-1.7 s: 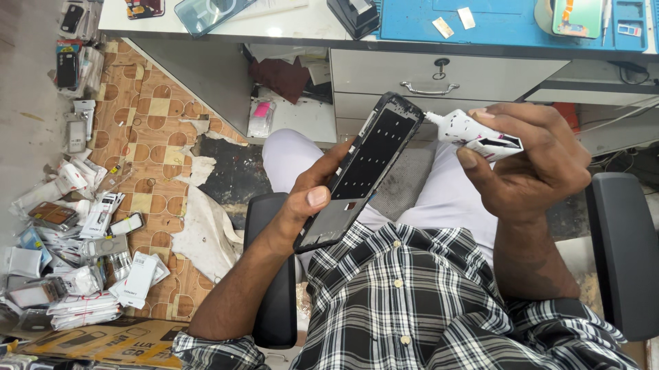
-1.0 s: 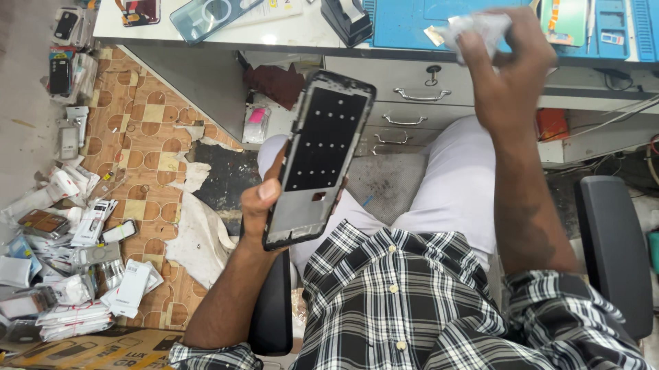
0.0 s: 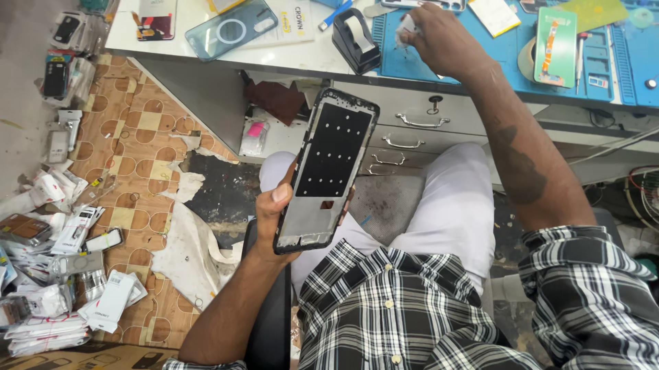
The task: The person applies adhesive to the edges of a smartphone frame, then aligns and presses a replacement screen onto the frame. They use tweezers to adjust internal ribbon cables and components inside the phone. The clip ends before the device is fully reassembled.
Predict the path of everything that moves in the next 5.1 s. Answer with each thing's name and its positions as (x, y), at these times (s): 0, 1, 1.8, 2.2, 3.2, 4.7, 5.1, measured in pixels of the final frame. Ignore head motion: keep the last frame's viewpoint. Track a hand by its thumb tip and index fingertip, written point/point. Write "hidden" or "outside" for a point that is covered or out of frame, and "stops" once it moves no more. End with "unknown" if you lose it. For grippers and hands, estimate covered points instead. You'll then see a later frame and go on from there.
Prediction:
black smartphone frame: (326, 171) (323, 168) (320, 171) (293, 189) (343, 188) (281, 183) (279, 184)
white adhesive tube: (407, 29) (418, 18) (416, 11) (407, 20) (414, 24) stops
green-backed replacement screen: (556, 46) (556, 46) (556, 46) (556, 46) (562, 53) (490, 168) (477, 188)
left hand: (283, 187)/(332, 156) (266, 181)/(344, 168) (262, 187)/(343, 168) (247, 211)/(317, 166) (350, 224)/(330, 147) (284, 241)/(284, 156) (283, 241)/(286, 156)
right hand: (398, 30)/(406, 11) (423, 25)/outside (416, 7)/outside (404, 13)/outside (567, 61)/(578, 63) (466, 223)/(472, 181) (469, 245)/(467, 193)

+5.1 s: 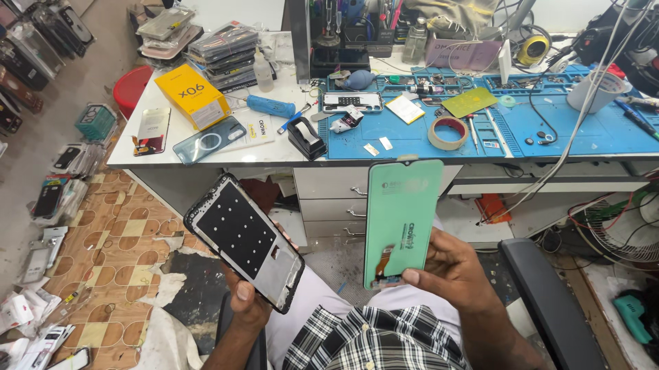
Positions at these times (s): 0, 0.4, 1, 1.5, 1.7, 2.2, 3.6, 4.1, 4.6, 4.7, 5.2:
black smartphone frame: (245, 243) (245, 242) (267, 229) (283, 229) (290, 233) (297, 238) (304, 260) (292, 257) (273, 258) stops
green-backed replacement screen: (402, 223) (394, 212) (420, 195) (399, 220) (369, 231) (368, 228) (326, 248) (315, 250) (306, 256) stops
left hand: (249, 287)/(252, 222) (246, 284)/(252, 220) (271, 274)/(260, 217) (294, 283)/(269, 222) (308, 289)/(279, 228) (318, 299)/(273, 236) (335, 311)/(302, 237) (334, 306)/(311, 246) (328, 307)/(315, 263) (328, 306)/(315, 261) (327, 307)/(309, 257)
right hand: (412, 275)/(401, 231) (422, 228)/(395, 203) (449, 224)/(417, 181) (406, 283)/(410, 177) (380, 295)/(382, 180) (389, 284)/(376, 180) (359, 302)/(344, 189) (350, 304)/(332, 193) (340, 310)/(323, 198) (340, 311)/(323, 199) (338, 312)/(320, 203)

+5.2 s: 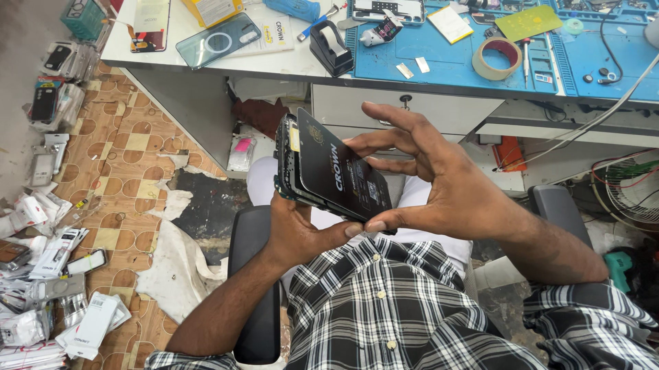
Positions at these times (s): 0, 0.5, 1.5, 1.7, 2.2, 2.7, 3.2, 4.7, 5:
black smartphone frame: (297, 173) (296, 168) (383, 201) (380, 198) (370, 197) (359, 188) (348, 176) stops
green-backed replacement screen: (342, 171) (341, 166) (445, 173) (425, 180) (392, 188) (374, 183) (358, 173) hidden hidden
left hand: (355, 229)/(339, 176) (353, 224)/(339, 175) (395, 255)/(351, 158) (387, 250)/(352, 159) (382, 246)/(353, 160) (378, 241)/(351, 156) (372, 233)/(353, 153) (339, 157)/(332, 135) (339, 158)/(334, 137)
right hand: (375, 233)/(368, 108) (371, 229)/(368, 108) (430, 207)/(427, 131) (415, 220)/(420, 138) (408, 235)/(393, 175) (398, 239)/(379, 176) (385, 239)/(366, 175) (366, 195)/(363, 178) (364, 202)/(362, 180)

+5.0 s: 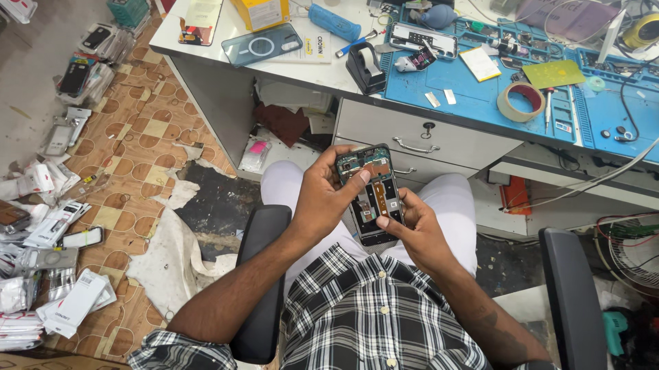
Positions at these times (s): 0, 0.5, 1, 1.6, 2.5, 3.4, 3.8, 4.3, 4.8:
black smartphone frame: (372, 195) (376, 209) (378, 210) (380, 201) (398, 217) (427, 208) (419, 215) (409, 207) (401, 208)
green-backed replacement screen: hidden hidden hidden hidden (398, 213) (428, 205) hidden hidden hidden
left hand: (366, 173)/(362, 153) (375, 190)/(372, 170) (373, 193)/(371, 160) (374, 194)/(361, 142) (392, 251)/(388, 240) (315, 162)/(332, 173) (373, 183)/(380, 156) (397, 218)/(392, 177) (388, 206)/(374, 163)
right hand: (381, 220)/(380, 199) (393, 187)/(393, 166) (397, 183)/(397, 166) (404, 190)/(407, 174) (416, 259)/(422, 245) (449, 233)/(457, 242) (442, 206)/(449, 176) (427, 192)/(437, 161) (414, 197)/(427, 168)

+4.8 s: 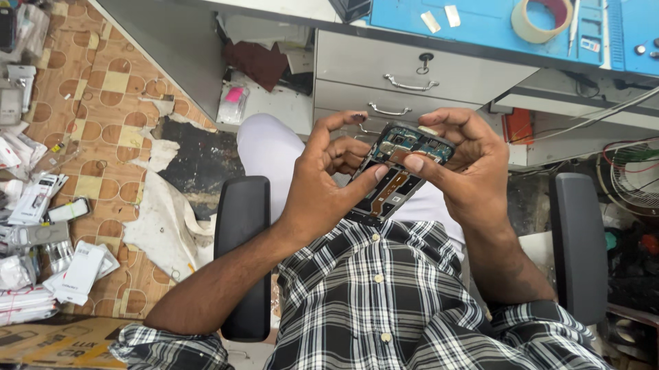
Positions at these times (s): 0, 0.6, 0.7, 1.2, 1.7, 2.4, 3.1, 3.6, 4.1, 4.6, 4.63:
black smartphone frame: (396, 173) (400, 168) (402, 171) (402, 189) (406, 193) (408, 198) (388, 177) (386, 175) stops
left hand: (380, 171)/(361, 117) (379, 179)/(350, 123) (382, 185)/(352, 131) (382, 201)/(359, 149) (384, 206)/(364, 159) (382, 206)/(363, 164) (375, 189)/(343, 140) (372, 185)/(340, 136) (369, 179)/(345, 128) stops
right hand: (411, 158)/(427, 119) (403, 180)/(426, 127) (402, 183)/(426, 133) (401, 198)/(434, 153) (400, 204)/(433, 162) (401, 207)/(432, 166) (383, 189)/(407, 139) (381, 187)/(398, 134) (388, 176)/(390, 134) stops

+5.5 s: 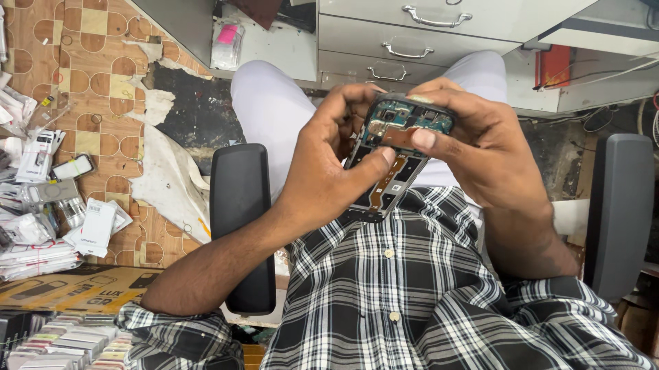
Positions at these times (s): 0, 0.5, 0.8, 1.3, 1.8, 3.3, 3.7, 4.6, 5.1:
black smartphone frame: (391, 157) (385, 157) (387, 151) (397, 164) (400, 164) (376, 154) (375, 153) (397, 165) (411, 161)
left hand: (387, 152)/(377, 93) (385, 134)/(376, 90) (386, 135)/(376, 93) (382, 128)/(386, 83) (379, 133)/(375, 76) (332, 104)/(420, 117) (325, 100)/(421, 115) (356, 137)/(399, 124) (383, 144)/(386, 105)
right hand: (419, 137)/(407, 105) (414, 135)/(408, 101) (409, 132)/(407, 105) (431, 124)/(425, 100) (434, 130)/(427, 100) (394, 139)/(425, 77) (416, 130)/(447, 85) (422, 136)/(421, 111) (424, 137)/(427, 111)

